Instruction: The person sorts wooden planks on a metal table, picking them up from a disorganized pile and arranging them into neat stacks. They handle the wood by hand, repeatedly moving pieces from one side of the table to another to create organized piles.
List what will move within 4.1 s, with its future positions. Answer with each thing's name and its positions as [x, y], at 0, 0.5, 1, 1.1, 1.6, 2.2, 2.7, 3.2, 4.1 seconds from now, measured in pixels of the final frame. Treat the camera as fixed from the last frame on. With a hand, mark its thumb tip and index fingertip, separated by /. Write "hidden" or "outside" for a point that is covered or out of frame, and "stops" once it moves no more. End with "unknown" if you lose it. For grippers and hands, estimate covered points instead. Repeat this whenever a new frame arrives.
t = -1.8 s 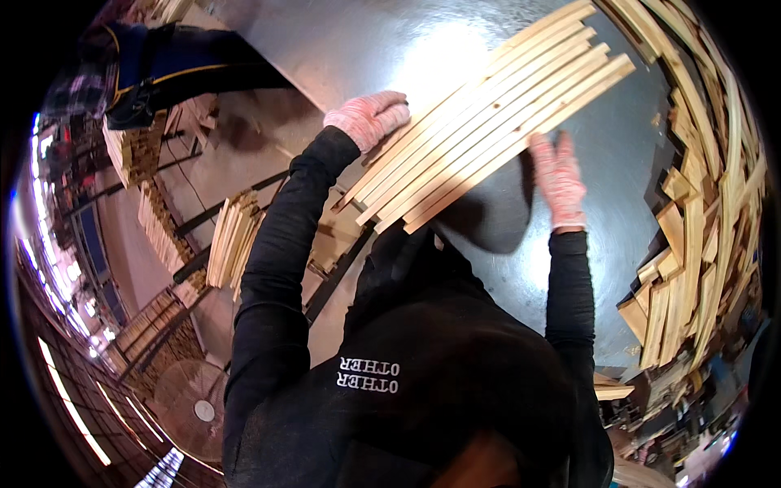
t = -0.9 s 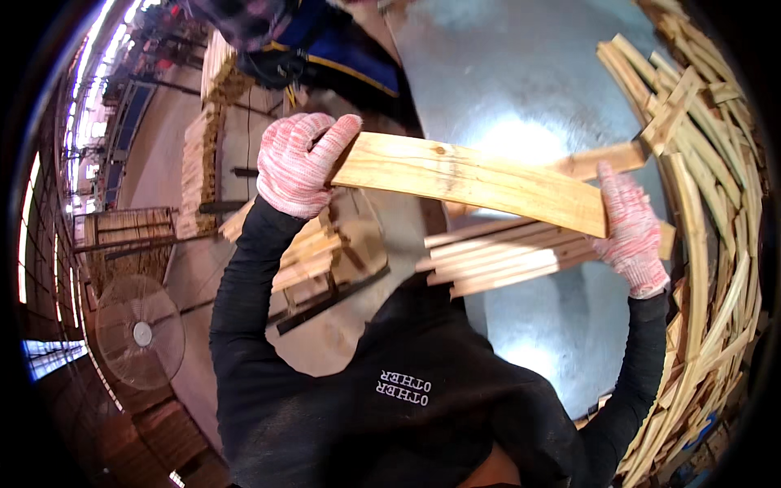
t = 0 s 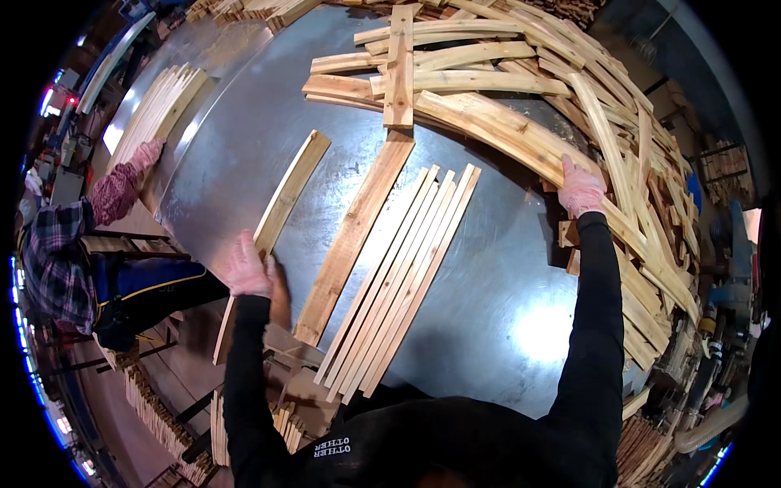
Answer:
bundle of curved wooden slats: [400, 281] [410, 282] [409, 273] [406, 270] [406, 270] [406, 270] [406, 270] [410, 261] [400, 279]
knotty tan plank: [354, 232] [374, 240] [385, 249] [379, 250] [379, 250] hidden hidden hidden hidden
curved wooden plank: [525, 140] [503, 126] [564, 181] [531, 173] [316, 212] [318, 205] [315, 209] [328, 244] [328, 244]
curved reddish plank: hidden hidden [591, 211] [591, 211] [543, 208] [478, 307] [328, 218] [331, 241] [331, 241]
pale curved plank: hidden hidden hidden hidden [579, 302] [579, 302] [579, 302] [563, 291] [473, 257]
left hand: [282, 263]/[263, 246] [351, 296]/[342, 277] [405, 309]/[388, 264] [479, 307]/[470, 257] [290, 296]/[270, 286] [296, 286]/[280, 279] [285, 289]/[283, 276] [448, 373]/[459, 344] [442, 357]/[443, 332]
right hand: [559, 190]/[569, 157] [532, 174]/[543, 128] [536, 198]/[546, 178] [487, 235]/[521, 203] [527, 254]/[539, 232] [448, 346]/[453, 298] [296, 303]/[302, 296] [536, 299]/[554, 280] [616, 293]/[625, 246]

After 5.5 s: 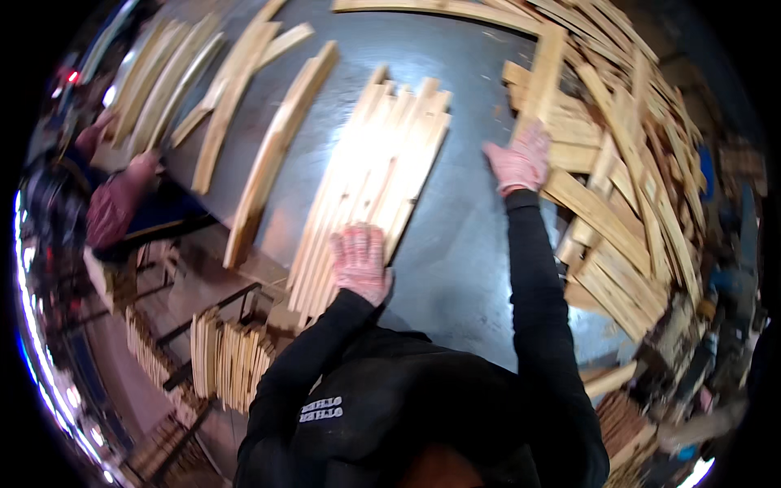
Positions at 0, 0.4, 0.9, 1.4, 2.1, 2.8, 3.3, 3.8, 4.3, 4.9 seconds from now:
bundle of curved wooden slats: [370, 189] [325, 194] [325, 194] [374, 188] [391, 159] [393, 168] [401, 151] [401, 151] [401, 165] [403, 175]
curved wooden plank: [269, 146] [263, 133] [251, 133] [236, 140] stops
curved reddish plank: [279, 149] [279, 127] [261, 135] [239, 141] stops
light wooden plank: [541, 85] [381, 103] [293, 138] [280, 156] stops
long knotty plank: hidden hidden hidden hidden [366, 155] [385, 170] [389, 139] [372, 90] [318, 137] [321, 179]
left hand: [396, 271]/[384, 235] [263, 204]/[240, 202] [271, 215]/[246, 196] [374, 181]/[375, 157] [363, 194]/[358, 167] [376, 203]/[363, 173] [342, 214]/[329, 177] [297, 181]/[287, 159] [285, 198]/[249, 168] [398, 261]/[373, 221]
right hand: [494, 147]/[543, 124] [352, 193]/[362, 160] [267, 266]/[267, 250] [418, 148]/[429, 137] [413, 184]/[440, 161] [430, 193]/[447, 177] [324, 173]/[375, 136] [427, 32]/outside [424, 54]/[436, 34] [400, 22]/[414, 5]

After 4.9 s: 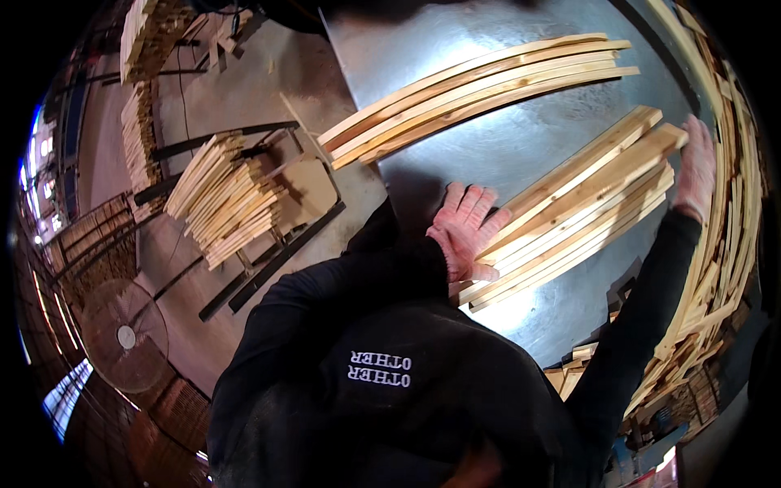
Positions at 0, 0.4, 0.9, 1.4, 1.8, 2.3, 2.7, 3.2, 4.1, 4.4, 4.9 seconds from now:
bundle of curved wooden slats: [574, 226] [559, 239] [573, 219] [581, 208] stops
knotty pale plank: [567, 174] [568, 172] [578, 175] [526, 72] outside [464, 0] [464, 0] [464, 0] hidden hidden hidden
wide pale wooden planks: hidden hidden hidden hidden hidden outside outside outside [576, 254] [616, 304] [584, 359]
left hand: [493, 267]/[506, 217] [502, 272]/[525, 220] [503, 241]/[527, 214] [455, 156]/[449, 131] [385, 46]/[376, 42] outside outside outside [491, 307]/[547, 233] [571, 305]/[583, 285] [610, 362]/[601, 335]
right hand: [688, 122]/[701, 117] [612, 180]/[625, 180] unknown

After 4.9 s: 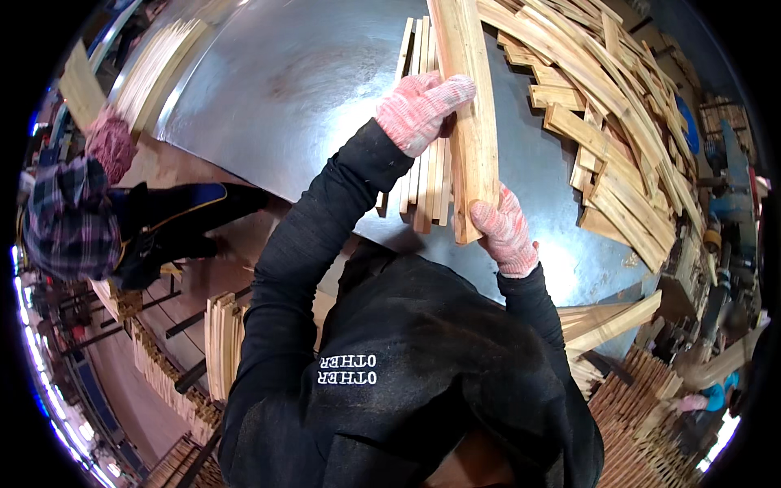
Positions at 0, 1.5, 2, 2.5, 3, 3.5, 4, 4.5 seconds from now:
bundle of curved wooden slats: [421, 159] [421, 159] [421, 159] [421, 159] [393, 67] outside outside hidden
wide pale wooden planks: [470, 116] [526, 409] [539, 394] hidden hidden hidden hidden hidden
flat yellowish plank: hidden hidden hidden hidden [513, 51] [459, 34] outside [401, 10]
flat tan plank: hidden hidden hidden hidden outside outside outside [411, 10]
pale curved plank: hidden hidden hidden hidden hidden outside [488, 17] [475, 10]
left hand: [466, 87]/[466, 101] [488, 199]/[498, 166] [489, 211]/[495, 176] [414, 125]/[378, 90] [388, 129]/[388, 149] [353, 106]/[333, 70] [406, 45]/[384, 16] [397, 55]/[418, 57]
right hand: [476, 208]/[455, 177] [522, 410]/[514, 410] [525, 392]/[524, 392] [600, 311]/[609, 290] [364, 185]/[383, 153] [478, 36]/[467, 25] [492, 56]/[506, 32] [502, 63]/[489, 62]

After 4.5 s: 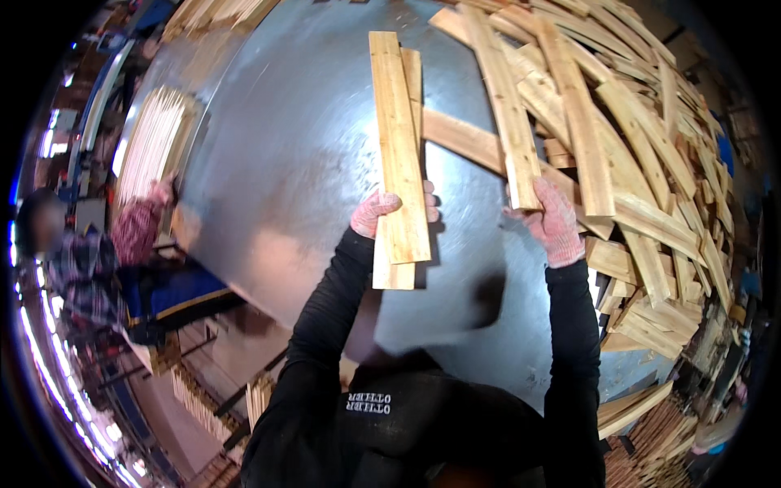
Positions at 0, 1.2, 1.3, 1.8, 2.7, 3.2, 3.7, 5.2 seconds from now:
flat yellowish plank: [398, 146] [357, 242] [357, 235] [339, 297] [419, 323] [489, 374] [489, 374] hidden
flat tan plank: [409, 171] [337, 250] [342, 243] [325, 301] [392, 309] [504, 394] [504, 394] hidden
pale curved plank: [506, 104] [369, 244] [369, 233] [353, 295] [401, 293] [498, 367] [498, 367] hidden
curved brownish plank: [476, 144] [476, 144] [476, 144] [484, 227] hidden hidden hidden hidden
bunch of wide planks: hidden hidden hidden hidden [613, 284] [613, 319] [578, 303] [363, 293]
bunch of pale planks: hidden hidden hidden hidden [656, 333] [655, 341] [620, 346] [524, 338]
left hand: [402, 200]/[432, 184] [389, 281]/[372, 255] [379, 281]/[355, 255] [363, 316]/[325, 287] [393, 320]/[373, 278] [596, 352]/[597, 304] [535, 400]/[536, 354] [276, 273]/[266, 265]
right hand: [539, 182]/[522, 174] [384, 328]/[399, 274] [435, 267]/[445, 222] [483, 230]/[488, 216] [647, 342]/[637, 373] [634, 347]/[625, 331] [554, 356]/[556, 350] [571, 320]/[590, 281]

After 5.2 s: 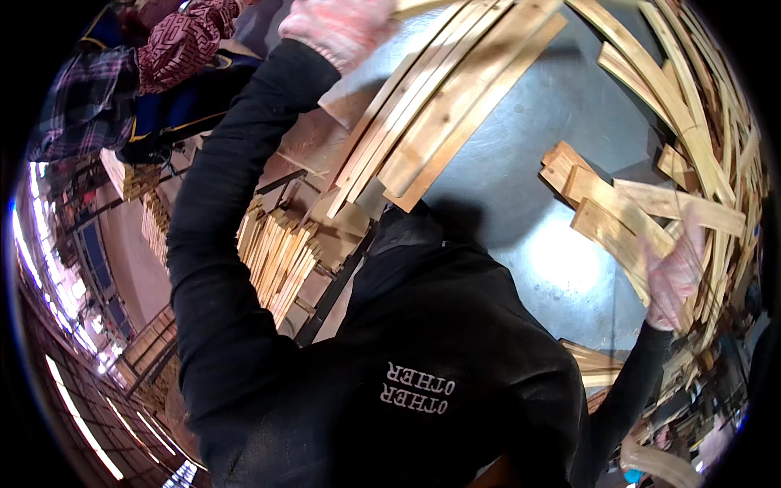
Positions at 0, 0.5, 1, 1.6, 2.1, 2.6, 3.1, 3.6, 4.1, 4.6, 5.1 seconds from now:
bunch of wide planks: [470, 104] [470, 104] [491, 70] [447, 101] [447, 101] [447, 101] [433, 72] [424, 81] [430, 77] [458, 96] [528, 146]
long curved plank: [409, 7] [356, 28] stops
light wooden plank: [622, 244] [656, 223] [518, 116] [432, 68] [441, 51] [412, 43] [415, 39] [409, 37] hidden hidden hidden
light wooden plank: hidden hidden hidden [617, 218] [495, 97] hidden hidden hidden hidden hidden hidden
pale knotty plank: hidden hidden hidden hidden hidden [482, 88] [441, 66] [449, 66] [403, 49] [400, 51] [411, 59]
left hand: [391, 27]/[382, 13] [429, 107]/[378, 51] [428, 157]/[405, 94] [387, 137]/[365, 79] [394, 134]/[354, 76] [362, 137]/[324, 86] [376, 135]/[340, 83] [379, 116]/[342, 70] [384, 116]/[343, 68] [378, 105]/[336, 61] [402, 114]/[354, 69]
right hand: [651, 235]/[691, 204] [640, 237]/[658, 216] [530, 75]/[533, 91] [607, 230]/[627, 188] [514, 35]/[505, 18] [498, 20]/[496, 16] [415, 67]/[479, 41] [440, 57]/[449, 37] [405, 93]/[446, 61] [455, 117]/[487, 79] [554, 117]/[499, 94]

